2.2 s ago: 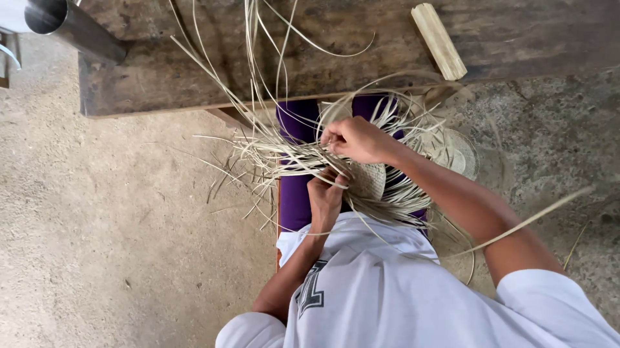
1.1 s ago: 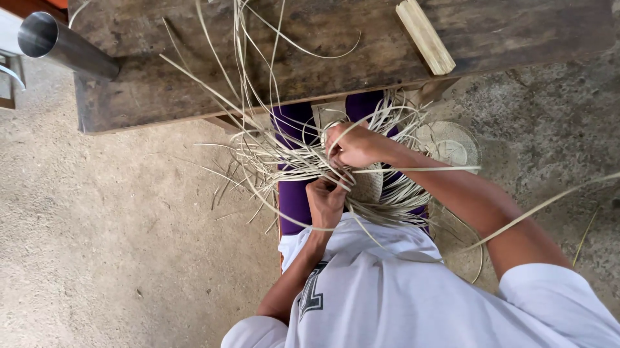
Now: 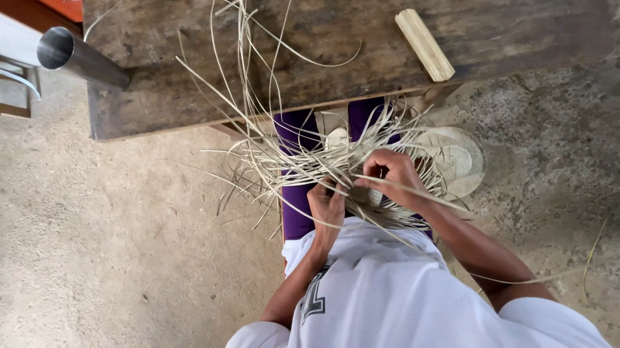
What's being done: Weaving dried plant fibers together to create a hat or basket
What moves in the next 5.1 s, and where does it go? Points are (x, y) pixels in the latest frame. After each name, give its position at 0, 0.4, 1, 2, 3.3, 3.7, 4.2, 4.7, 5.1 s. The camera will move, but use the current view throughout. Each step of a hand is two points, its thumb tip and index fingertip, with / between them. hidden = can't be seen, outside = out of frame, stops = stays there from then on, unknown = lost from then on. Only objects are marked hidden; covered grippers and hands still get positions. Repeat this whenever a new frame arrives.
partly woven straw piece with loose fibers: (360, 188) (361, 189) (356, 186) (362, 169) (361, 174) (357, 181) (352, 170) (357, 179) (360, 189)
left hand: (344, 173)/(350, 186) (344, 179)/(347, 189) (343, 179)/(341, 192) (347, 173)/(343, 168) (233, 139)/(210, 136) (322, 184)/(326, 189) (330, 170)/(334, 176) (341, 180)/(341, 189) (351, 179)/(343, 198)
right hand: (355, 181)/(366, 175) (351, 171)/(359, 175) (364, 185)/(355, 185) (345, 216)/(344, 175) (469, 212)/(487, 211) (356, 218)/(374, 202) (338, 198)/(351, 210) (359, 197)/(361, 194) (353, 174)/(359, 179)

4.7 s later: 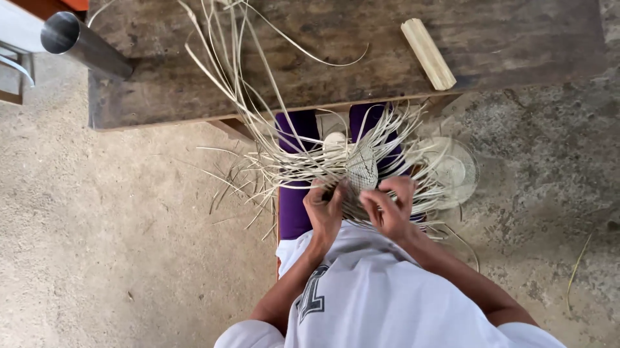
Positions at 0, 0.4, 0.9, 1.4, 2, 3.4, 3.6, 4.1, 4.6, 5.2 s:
left hand: (341, 181)/(341, 190) (351, 179)/(342, 198) (360, 168)/(353, 182) (328, 186)/(326, 185) (334, 175)/(331, 177) (341, 183)/(342, 184) (342, 181)/(344, 183) (337, 185)/(342, 183) (343, 187)/(344, 188) (346, 192)/(349, 185)
right hand: (359, 197)/(361, 195) (355, 175)/(359, 180) (300, 238)/(302, 245) (328, 208)/(348, 189) (337, 193)/(358, 203) (345, 138)/(333, 118) (343, 194)/(345, 172) (339, 194)/(347, 191) (351, 198)/(351, 196) (345, 184)/(352, 185)

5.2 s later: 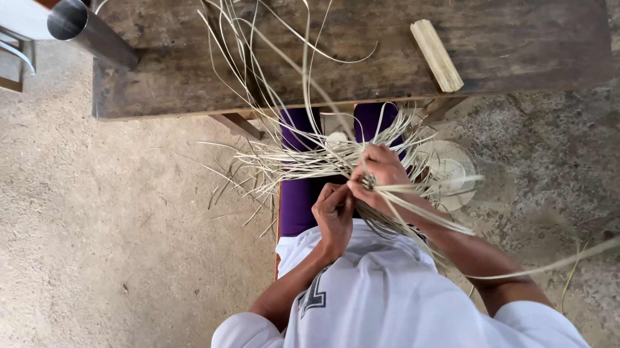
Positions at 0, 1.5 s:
right hand: (350, 182)/(357, 183) (364, 193)/(353, 186)

